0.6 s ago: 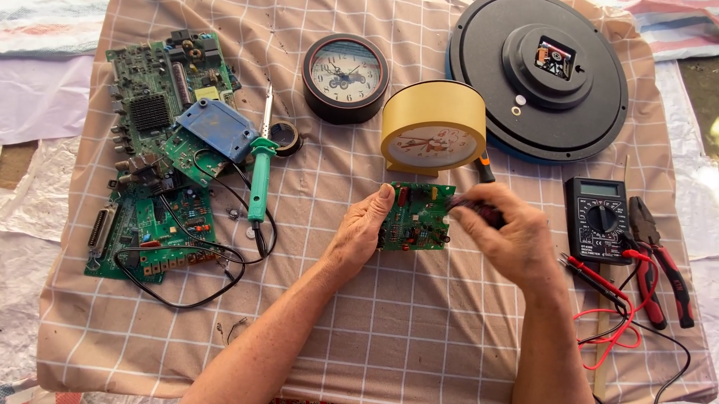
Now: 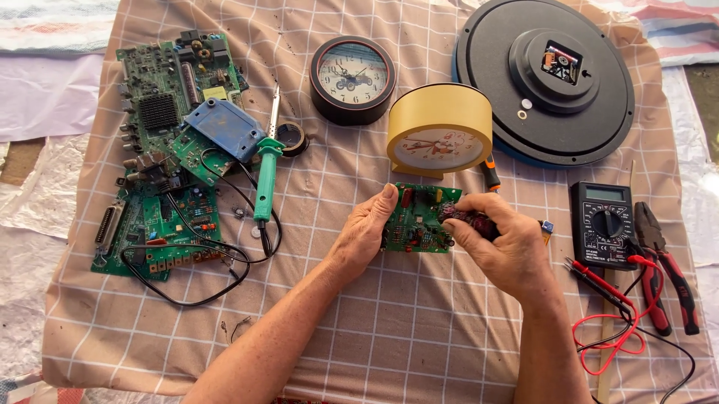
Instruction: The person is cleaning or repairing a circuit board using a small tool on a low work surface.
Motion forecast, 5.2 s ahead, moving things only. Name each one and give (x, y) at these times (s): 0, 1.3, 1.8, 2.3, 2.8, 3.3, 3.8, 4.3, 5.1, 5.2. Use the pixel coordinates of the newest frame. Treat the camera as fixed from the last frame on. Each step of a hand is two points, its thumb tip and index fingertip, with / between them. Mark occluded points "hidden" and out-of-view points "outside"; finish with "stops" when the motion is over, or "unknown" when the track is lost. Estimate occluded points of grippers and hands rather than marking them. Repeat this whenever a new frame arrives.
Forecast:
dark multicolored wadded rag: (467, 219) (477, 212) (497, 194) (474, 211) (460, 221) (457, 214) (440, 237) (453, 218) (493, 201) (492, 200)
right hand: (450, 222)/(459, 207) (454, 208)/(464, 198) (479, 190)/(492, 183) (451, 208)/(464, 197) (435, 222)/(443, 207) (433, 215)/(450, 195) (417, 239)/(422, 219) (428, 224)/(435, 206) (479, 205)/(501, 170) (478, 205)/(495, 172)

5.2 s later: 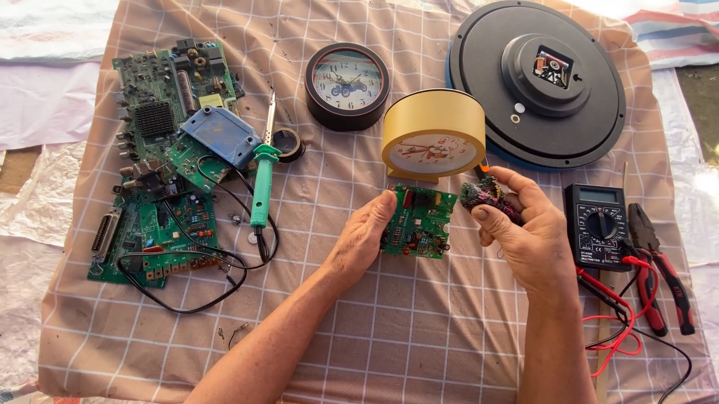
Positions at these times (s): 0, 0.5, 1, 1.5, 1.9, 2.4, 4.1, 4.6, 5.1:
small green circuit board: (418, 222) (415, 219) (414, 218) (413, 218) (416, 219) (415, 220) (368, 220) (397, 205) (431, 189)
dark multicolored wadded rag: (489, 200) (502, 194) (517, 192) (525, 193) (490, 196) (491, 198) (487, 201) (406, 271) (421, 288)
left hand: (400, 191)/(417, 187) (403, 194)/(419, 190) (401, 193)/(415, 187) (401, 192)/(416, 186) (404, 196)/(420, 191) (395, 196)/(409, 191) (353, 225)/(355, 182) (392, 272)/(392, 267) (436, 217)/(450, 160)
right hand: (474, 205)/(491, 172) (496, 200)/(513, 184) (506, 195)/(522, 188) (511, 193)/(532, 185) (479, 191)/(486, 187) (470, 196)/(480, 191) (473, 195)/(481, 187) (468, 248)/(470, 238) (440, 289)/(433, 277)

